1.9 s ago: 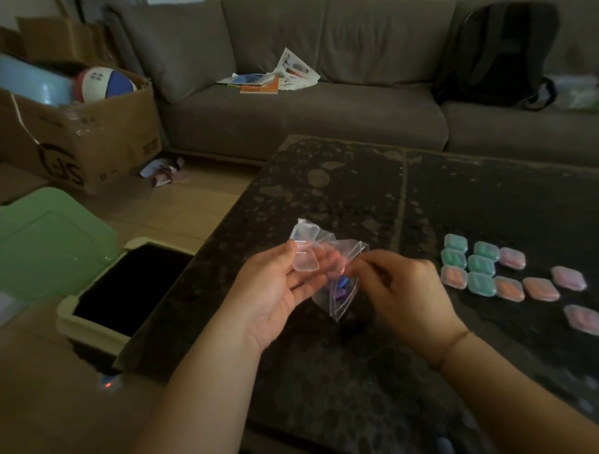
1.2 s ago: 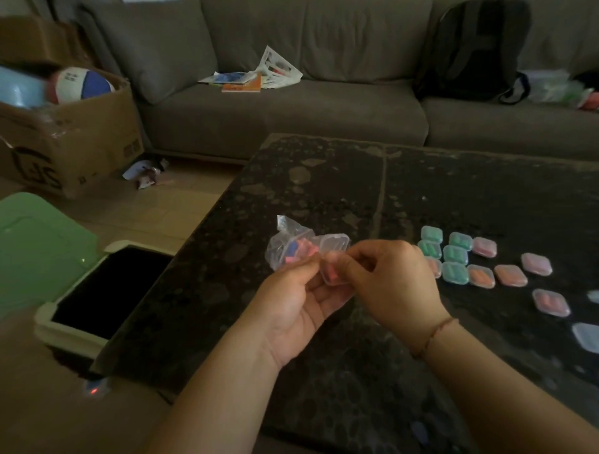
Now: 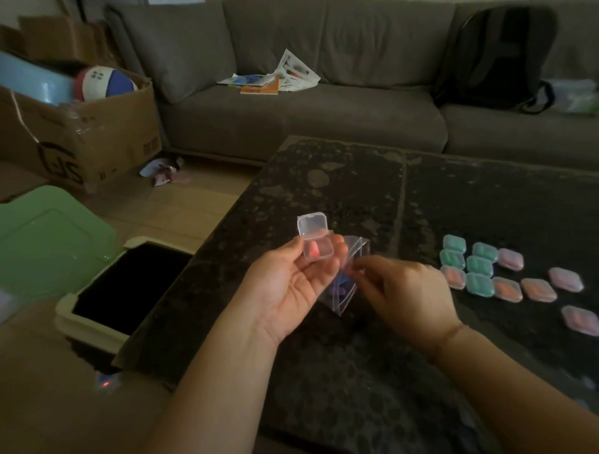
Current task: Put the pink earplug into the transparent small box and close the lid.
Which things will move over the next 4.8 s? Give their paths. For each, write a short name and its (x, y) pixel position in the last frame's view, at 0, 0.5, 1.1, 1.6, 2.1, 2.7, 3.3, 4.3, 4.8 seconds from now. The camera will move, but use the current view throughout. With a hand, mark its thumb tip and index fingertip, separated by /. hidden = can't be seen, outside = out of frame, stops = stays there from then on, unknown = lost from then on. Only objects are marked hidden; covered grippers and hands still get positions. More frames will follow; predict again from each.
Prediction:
small clear plastic box: (315, 239) (356, 273) (354, 275) (429, 272) (476, 315) (486, 306) hidden hidden (497, 307)
small clear plastic box: outside outside outside outside outside outside (495, 269) (412, 274) (369, 280)
pink foam earplug: (313, 249) (350, 279) hidden hidden hidden hidden hidden hidden hidden
pink foam earplug: (358, 272) (368, 282) hidden hidden hidden hidden hidden hidden hidden
left hand: (312, 238)/(332, 235) (351, 255)/(377, 259) (351, 247)/(375, 253) (439, 256)/(437, 245) (491, 319)/(496, 300) (523, 308)/(511, 281) (498, 255)/(550, 268) (408, 270)/(440, 276) (369, 259)/(402, 278)
right hand: (353, 275)/(348, 265) (382, 276)/(365, 264) (369, 292)/(355, 270) (440, 285)/(446, 265) (505, 319)/(491, 302) outside (533, 283)/(529, 265) (440, 259)/(437, 258) (407, 263)/(397, 256)

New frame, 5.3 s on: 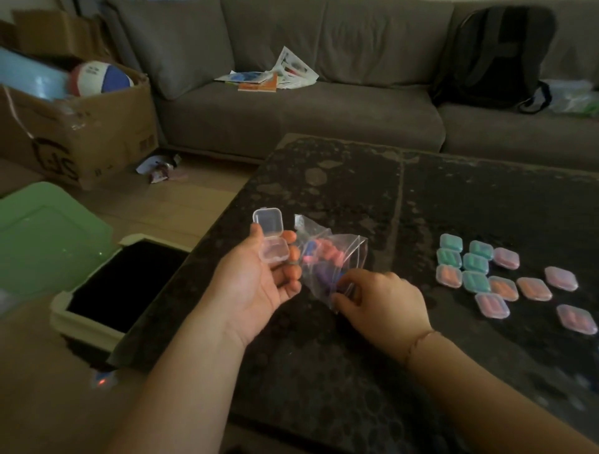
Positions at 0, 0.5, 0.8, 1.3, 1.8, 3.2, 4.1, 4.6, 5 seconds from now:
small clear plastic box: (271, 237) (268, 237) (273, 238) (317, 254) (331, 256) (283, 242) (350, 265) (361, 280) (398, 272)
pink foam earplug: hidden hidden hidden (357, 244) (327, 270) (280, 256) (345, 277) hidden hidden
left hand: (261, 221)/(298, 236) (258, 225)/(295, 236) (262, 224)/(301, 238) (306, 234)/(341, 247) (321, 241)/(356, 258) (265, 223)/(307, 234) (335, 237)/(376, 254) (349, 238)/(392, 252) (387, 236)/(419, 245)
right hand: (331, 289)/(336, 278) (336, 261)/(350, 268) (340, 258)/(351, 264) (364, 248)/(360, 239) (334, 273)/(326, 266) (351, 259)/(347, 251) (359, 285)/(354, 280) (361, 297)/(346, 263) (417, 277)/(392, 263)

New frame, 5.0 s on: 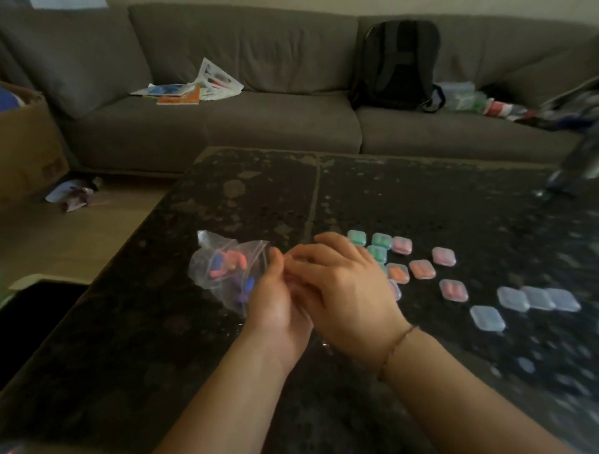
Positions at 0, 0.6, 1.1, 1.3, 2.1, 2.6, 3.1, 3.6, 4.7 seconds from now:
small clear plastic box: (289, 276) (480, 268) (475, 275) stops
small clear plastic box: (488, 318) (488, 318) (486, 315) (468, 290) (265, 271) (257, 280) (271, 283) (183, 267) (212, 282)
left hand: (277, 243)/(311, 247) (440, 276)/(442, 264) (506, 327)/(507, 290) (496, 303)/(484, 260) (254, 264)/(272, 249) (240, 265)/(265, 260) (268, 290)/(286, 284) (185, 255)/(199, 253) (199, 255)/(227, 265)
right hand: (293, 280)/(280, 269) (475, 277)/(485, 265) (500, 273)/(499, 270) (478, 285)/(489, 282) (268, 261)/(258, 242) (257, 286)/(265, 285) (271, 266)/(273, 266) (261, 284)/(254, 276) (278, 275)/(287, 273)

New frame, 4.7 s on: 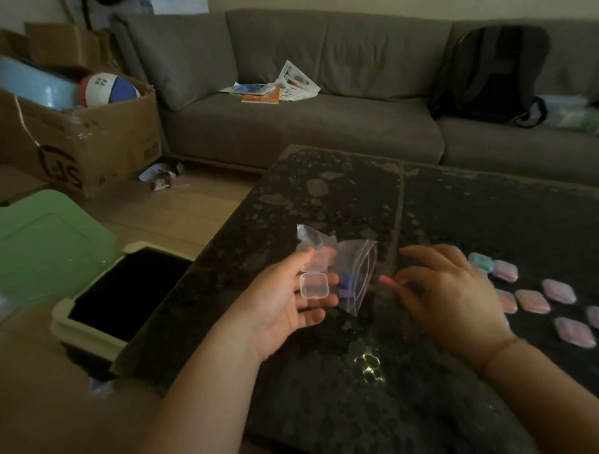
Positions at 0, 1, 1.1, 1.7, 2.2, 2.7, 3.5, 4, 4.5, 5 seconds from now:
small clear plastic box: (315, 276) (344, 295) (325, 276) (285, 267) (279, 266) (306, 270) (369, 299) (364, 301) (398, 287) outside
clear zip bag of earplugs: (343, 270) (343, 270) (343, 270) (330, 263) (323, 263) (329, 263) stops
pink foam earplug: (387, 281) (345, 306) (326, 288) (285, 275) (280, 275) (305, 279) (361, 305) hidden hidden hidden
pink foam earplug: hidden hidden hidden hidden hidden (347, 269) (370, 313) hidden hidden hidden
left hand: (313, 248)/(334, 262) (342, 256)/(366, 282) (317, 245)/(346, 264) (270, 243)/(298, 254) (262, 246)/(290, 255) (291, 245)/(328, 256) (362, 258)/(398, 285) (372, 294)/(380, 272) (415, 283)/(406, 248) outside
right hand: (388, 281)/(388, 280) (397, 268)/(387, 261) (401, 263)/(393, 257) (323, 258)/(322, 252) (311, 261)/(308, 252) (354, 271)/(350, 265) (380, 307)/(367, 287) (379, 316)/(370, 265) (407, 305)/(398, 267) outside

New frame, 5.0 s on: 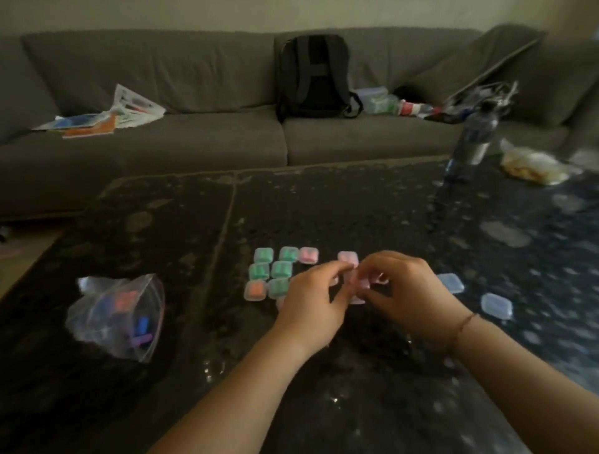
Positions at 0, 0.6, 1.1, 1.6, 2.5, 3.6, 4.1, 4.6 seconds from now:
small clear plastic box: (356, 278) (390, 259) stops
small clear plastic box: (382, 298) (423, 289) (328, 258) (33, 317) (4, 345) (47, 293) (48, 299) (56, 308)
clear zip bag of earplugs: (119, 316) (119, 316) (119, 316) (119, 316) (119, 316) (129, 315) (123, 322) (119, 335)
left hand: (357, 284)/(359, 262) (379, 249)/(386, 243) (303, 238)/(339, 251) (91, 300)/(142, 282) (70, 327)/(100, 310) (99, 309)/(83, 276) (102, 311)/(86, 279) (111, 325)/(95, 284)
right hand: (355, 292)/(355, 283) (400, 281)/(399, 269) (314, 271)/(309, 247) (109, 314)/(108, 298) (124, 326)/(125, 309) (99, 312)/(127, 291) (101, 325)/(123, 293) (114, 352)/(124, 294)

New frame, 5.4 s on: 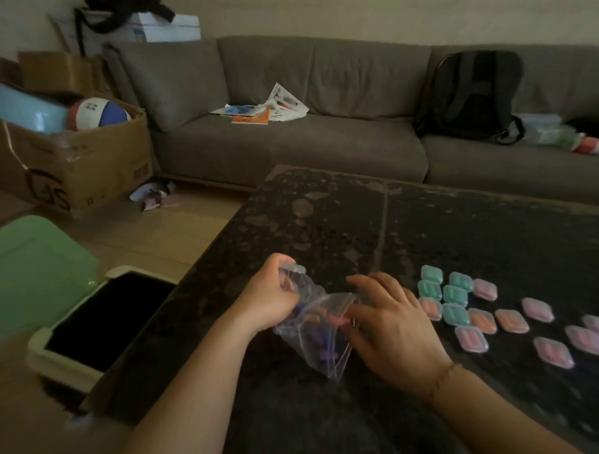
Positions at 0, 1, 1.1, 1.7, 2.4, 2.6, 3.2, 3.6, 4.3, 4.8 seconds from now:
small clear plastic box: (292, 273) (336, 312) (347, 316) (342, 315) (346, 318) (363, 333) (367, 330) (423, 306) outside (589, 361)
clear zip bag of earplugs: (316, 328) (290, 307) stops
pink foam earplug: (338, 320) (364, 340) (358, 339) (342, 327) (339, 330) (350, 350) hidden hidden hidden hidden
pink foam earplug: hidden hidden hidden hidden (369, 330) (363, 353) hidden hidden hidden hidden
left hand: (299, 288)/(296, 256) (335, 282)/(367, 299) (342, 290)/(384, 303) (335, 285)/(370, 306) (335, 279)/(377, 312) (358, 290)/(389, 343) (384, 323)/(393, 303) (441, 296)/(428, 267) outside outside/(593, 339)
right hand: (340, 328)/(327, 312) (361, 348)/(355, 353) (354, 347)/(351, 349) (374, 333)/(380, 328) (383, 323)/(370, 302) (380, 334)/(357, 324) (378, 345)/(362, 311) (427, 321)/(422, 290) outside outside

